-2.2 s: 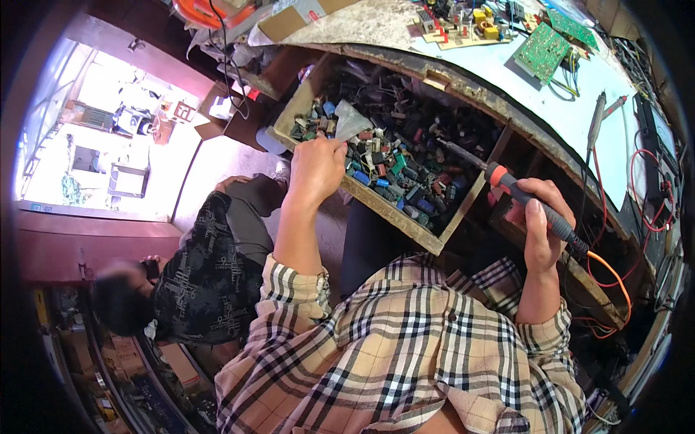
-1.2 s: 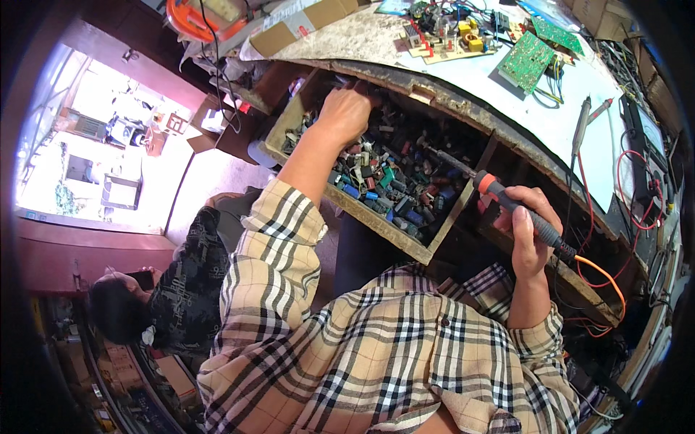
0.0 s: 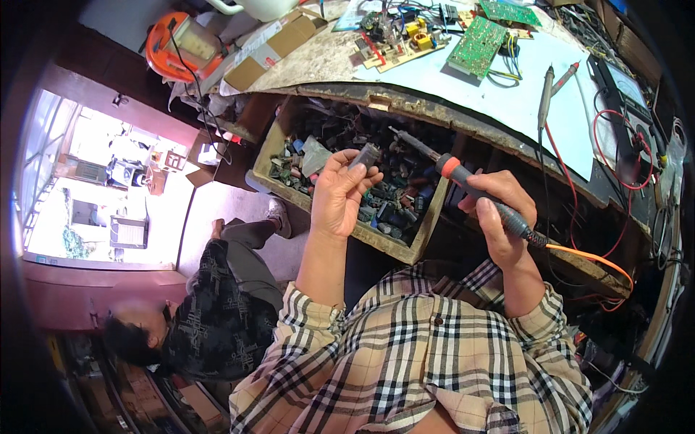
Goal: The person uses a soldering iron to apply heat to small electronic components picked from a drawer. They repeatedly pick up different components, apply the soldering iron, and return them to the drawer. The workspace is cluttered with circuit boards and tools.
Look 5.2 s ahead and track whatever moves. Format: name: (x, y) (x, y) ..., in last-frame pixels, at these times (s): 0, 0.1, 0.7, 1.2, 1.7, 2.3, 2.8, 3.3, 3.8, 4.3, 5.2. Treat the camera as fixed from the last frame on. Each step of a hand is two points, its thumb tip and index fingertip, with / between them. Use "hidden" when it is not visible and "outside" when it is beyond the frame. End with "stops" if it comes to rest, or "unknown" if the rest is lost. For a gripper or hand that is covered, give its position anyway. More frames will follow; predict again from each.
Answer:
soldering iron with grey and orange handle: (462, 176) (458, 178) (449, 190) stops
left hand: (361, 167)/(355, 151) (363, 169)/(354, 152) (368, 169)/(359, 151) (370, 169)/(359, 152) (371, 170)/(360, 154) (373, 171)/(361, 156) (377, 174)/(364, 157) (379, 175)/(365, 157) (374, 171)/(363, 156) unknown
right hand: (479, 202)/(471, 182) (476, 206)/(468, 184) (465, 219)/(456, 196) (464, 220)/(456, 197) unknown

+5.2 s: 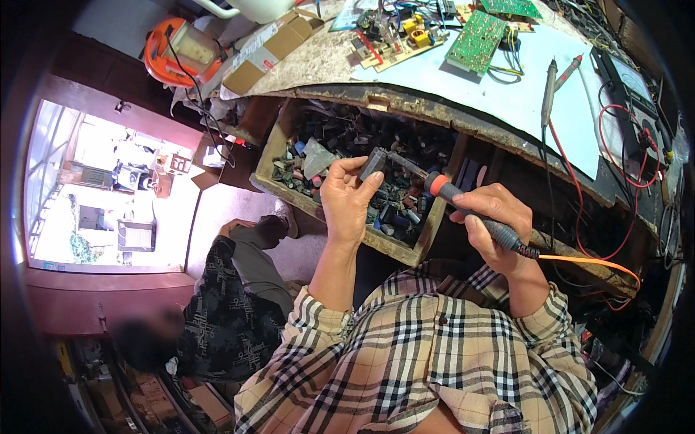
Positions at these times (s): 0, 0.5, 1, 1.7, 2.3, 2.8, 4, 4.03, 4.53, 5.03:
soldering iron with grey and orange handle: (451, 193) (452, 190) (449, 193) (454, 188) (450, 191) (468, 185) (477, 174) (476, 173) (478, 168) (482, 170)
large grey capacitor: (374, 164) (373, 164) (371, 164) (372, 164) (371, 162) (355, 160) (364, 173) (365, 175) (368, 182) (371, 188)
left hand: (381, 175)/(367, 159) (381, 175)/(367, 160) (379, 175)/(365, 160) (378, 172)/(365, 159) (374, 168)/(364, 158) (366, 161)/(356, 154) (368, 165)/(359, 164) (370, 166)/(361, 165) (387, 176)/(381, 168) (374, 161)/(361, 174)
right hand: (467, 220)/(457, 199) (470, 218)/(461, 197) (467, 220)/(458, 199) (470, 216)/(460, 195) (469, 216)/(459, 196) (485, 202)/(474, 185) (492, 183)/(482, 169) (492, 183)/(482, 169) (498, 179)/(487, 164) (503, 180)/(492, 165)

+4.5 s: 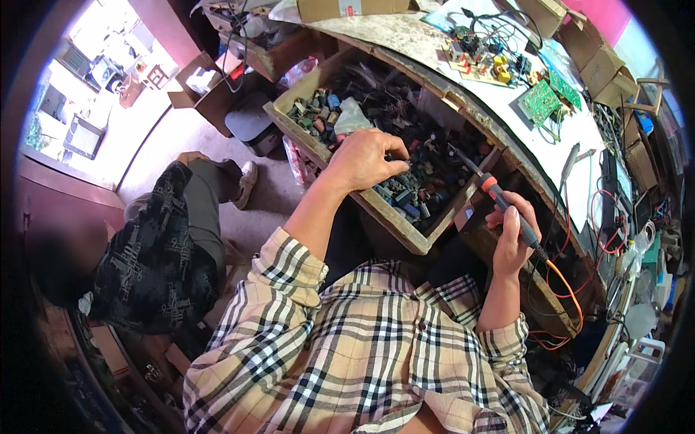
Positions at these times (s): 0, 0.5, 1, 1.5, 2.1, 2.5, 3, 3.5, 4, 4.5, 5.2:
soldering iron with grey and orange handle: (496, 193) (498, 197) (496, 199) (490, 198) (488, 198) (487, 197) (481, 198) (476, 200) stops
stout black capacitor: hidden hidden hidden hidden (357, 78) (394, 121) (399, 139) stops
left hand: (404, 167)/(400, 158) (401, 148)/(380, 155) (397, 151)/(376, 158) (347, 89)/(347, 84) (358, 90)/(359, 69) (396, 134)/(390, 104) (403, 150)/(393, 124) stops
right hand: (510, 208)/(504, 193) (513, 211)/(507, 196) (510, 216)/(504, 199) (501, 212)/(497, 198) (496, 212)/(490, 199) (494, 215)/(492, 201) (484, 222)/(486, 204) (480, 224)/(481, 205) (479, 225)/(480, 206) stops

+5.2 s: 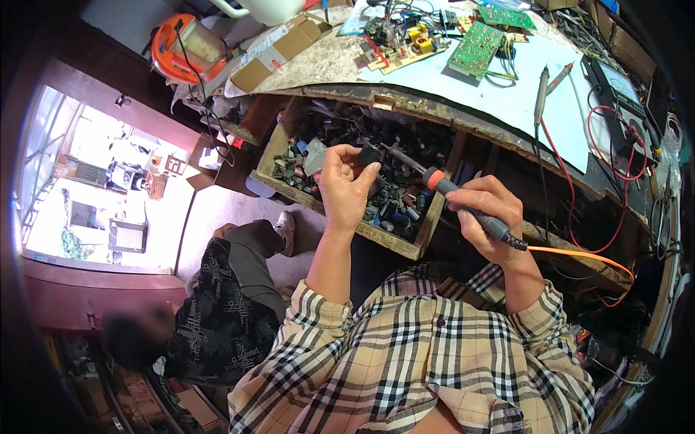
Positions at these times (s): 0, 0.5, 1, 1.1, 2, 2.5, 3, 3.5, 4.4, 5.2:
soldering iron with grey and orange handle: (446, 187) (445, 188) (446, 188) (446, 189) (449, 185) (467, 172) (477, 175) (477, 178) (473, 178) (460, 184)
stout black capacitor: (369, 156) (369, 158) (375, 158) (375, 158) (383, 161) (403, 166) (403, 168) (382, 173) (363, 167) hidden
small blue capacitor: (302, 145) (302, 145) (302, 145) (302, 145) (302, 145) (302, 145) (302, 145) (302, 145) (307, 147) (378, 163)
left hand: (378, 164)/(358, 149) (378, 165)/(358, 150) (382, 168)/(364, 152) (382, 168)/(365, 153) (387, 172)/(373, 159) (397, 176)/(384, 159) (392, 181)/(379, 165) (370, 184)/(355, 171) (299, 153)/(303, 139) (386, 172)/(371, 159)
right hand: (462, 214)/(451, 197) (461, 214)/(450, 197) (460, 213)/(451, 195) (461, 213)/(452, 194) (463, 208)/(456, 188) (482, 185)/(472, 171) (497, 187)/(485, 174) (497, 192)/(486, 176) (492, 192)/(481, 179) (477, 208)/(467, 186)

